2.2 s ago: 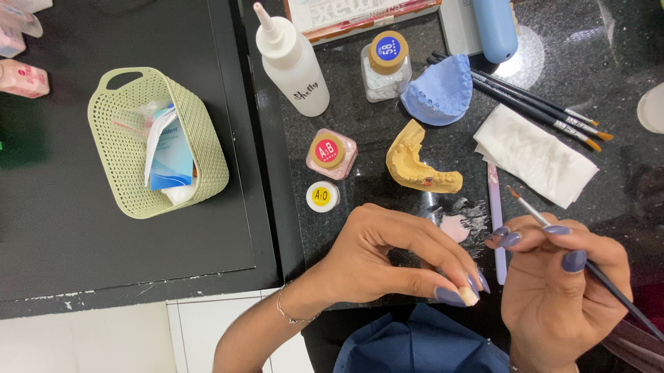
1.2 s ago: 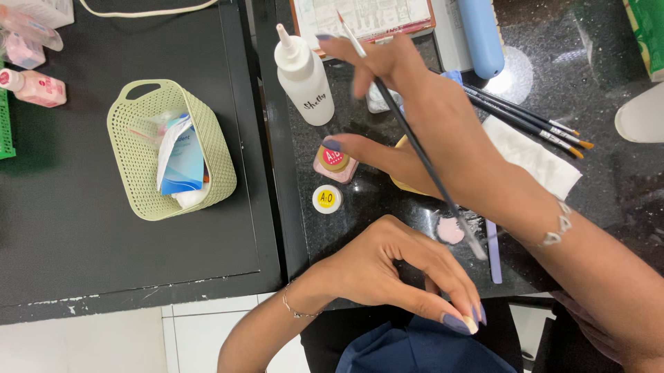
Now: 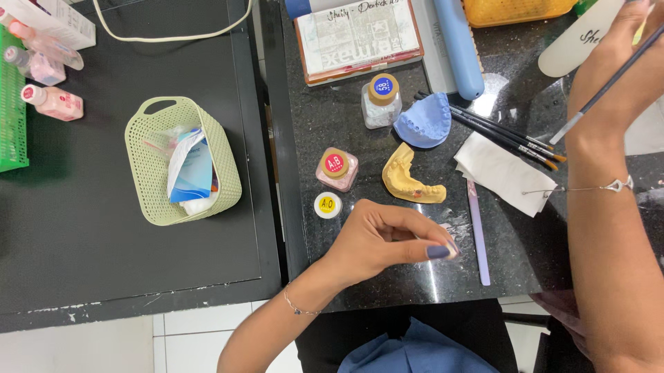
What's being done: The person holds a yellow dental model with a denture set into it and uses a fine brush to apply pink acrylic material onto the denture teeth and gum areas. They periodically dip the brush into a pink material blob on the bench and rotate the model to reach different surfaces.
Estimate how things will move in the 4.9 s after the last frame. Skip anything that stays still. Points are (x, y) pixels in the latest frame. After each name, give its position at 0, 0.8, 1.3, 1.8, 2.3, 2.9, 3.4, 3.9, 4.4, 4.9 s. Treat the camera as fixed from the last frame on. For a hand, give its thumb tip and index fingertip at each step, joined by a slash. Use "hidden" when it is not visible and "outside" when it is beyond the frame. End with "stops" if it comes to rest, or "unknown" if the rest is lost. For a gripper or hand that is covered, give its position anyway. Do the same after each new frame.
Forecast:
white squeeze bottle labeled Shelly: (589, 33) (573, 48) (573, 48) (573, 48) hidden hidden hidden hidden hidden hidden
fine black-handled brush: (616, 77) (581, 310) (575, 337) (513, 371) (507, 372) outside outside outside outside (534, 367)
small yellow dental model piece with tooth: (451, 251) (448, 284) (450, 313) (448, 326) (452, 324) (454, 324) (454, 325) (453, 326) (451, 335) (448, 327)
left hand: (437, 253)/(442, 246) (429, 286)/(433, 276) (430, 309)/(433, 300) (429, 323)/(432, 312) (432, 320)/(434, 313) (432, 319)/(435, 311) (432, 319)/(434, 311) (432, 320)/(435, 313) (430, 328)/(433, 320) (426, 322)/(431, 311)
right hand: (632, 12)/(615, 13) (535, 292)/(552, 278) (530, 343)/(545, 310) (525, 372)/(512, 372) (532, 365)/(511, 353) (534, 366)/(507, 360) (532, 368)/(509, 363) outside/(501, 363) (501, 343)/(503, 368) (518, 342)/(527, 371)

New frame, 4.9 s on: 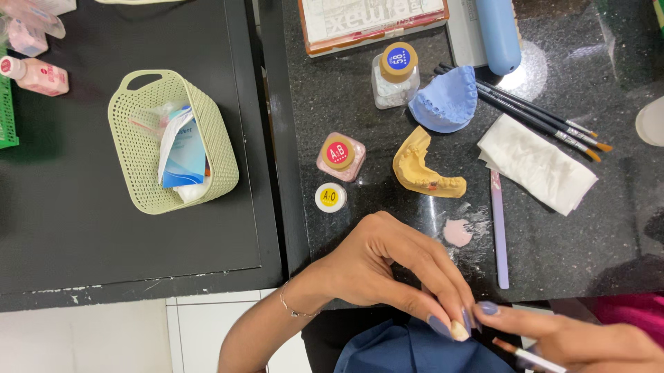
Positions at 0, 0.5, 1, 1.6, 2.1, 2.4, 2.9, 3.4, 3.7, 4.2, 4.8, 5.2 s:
fine black-handled brush: (544, 363) (575, 236) (574, 231) (572, 227) (582, 240) (589, 355) (531, 361) (524, 355) (535, 360) (514, 360) (512, 357) (518, 355)
small yellow dental model piece with tooth: (459, 331) (449, 311) (454, 317) (456, 313) (459, 310) (457, 318) (462, 323) (461, 324) (462, 325) (462, 318) (462, 313) (464, 312)
left hand: (435, 323)/(440, 312) (430, 308)/(435, 295) (431, 312)/(438, 298) (435, 310)/(439, 296) (438, 308)/(442, 295) (436, 313)/(441, 301) (438, 318)/(444, 305) (438, 317)/(444, 303) (438, 318)/(445, 304) (439, 314)/(445, 297) (438, 308)/(444, 292) (440, 307)/(443, 292)
right hand: (529, 337)/(536, 365) (545, 233)/(530, 234) (534, 224)/(519, 233) (533, 216)/(518, 226) (554, 252)/(545, 260) (557, 350)/(562, 333) (541, 363)/(550, 349) (539, 371)/(541, 350) outside/(555, 358) (512, 323)/(485, 333) (507, 317)/(475, 327) (527, 345)/(514, 314)

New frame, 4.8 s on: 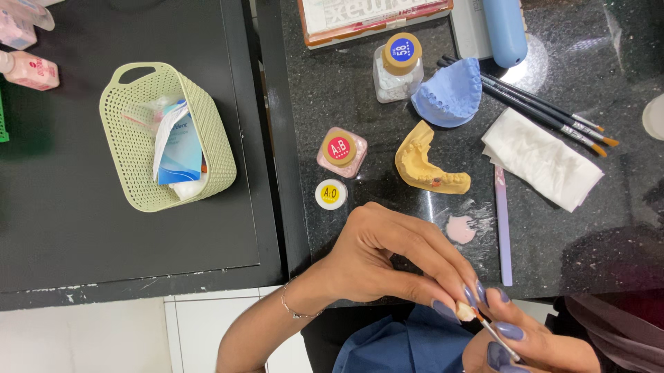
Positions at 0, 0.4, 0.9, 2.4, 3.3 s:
fine black-handled brush: (510, 351) (516, 350) (511, 350) (516, 351) (501, 336)
small yellow dental model piece with tooth: (465, 311) (466, 310) (464, 309) (465, 308) (457, 297)
left hand: (440, 306)/(446, 290) (443, 305)/(446, 290) (442, 305)/(445, 289) (444, 307)/(445, 291) (439, 295)/(439, 278)
right hand: (505, 312)/(474, 322) (526, 339)/(513, 309) (520, 353)/(516, 320) (528, 342)/(518, 315) (487, 321)/(501, 335)

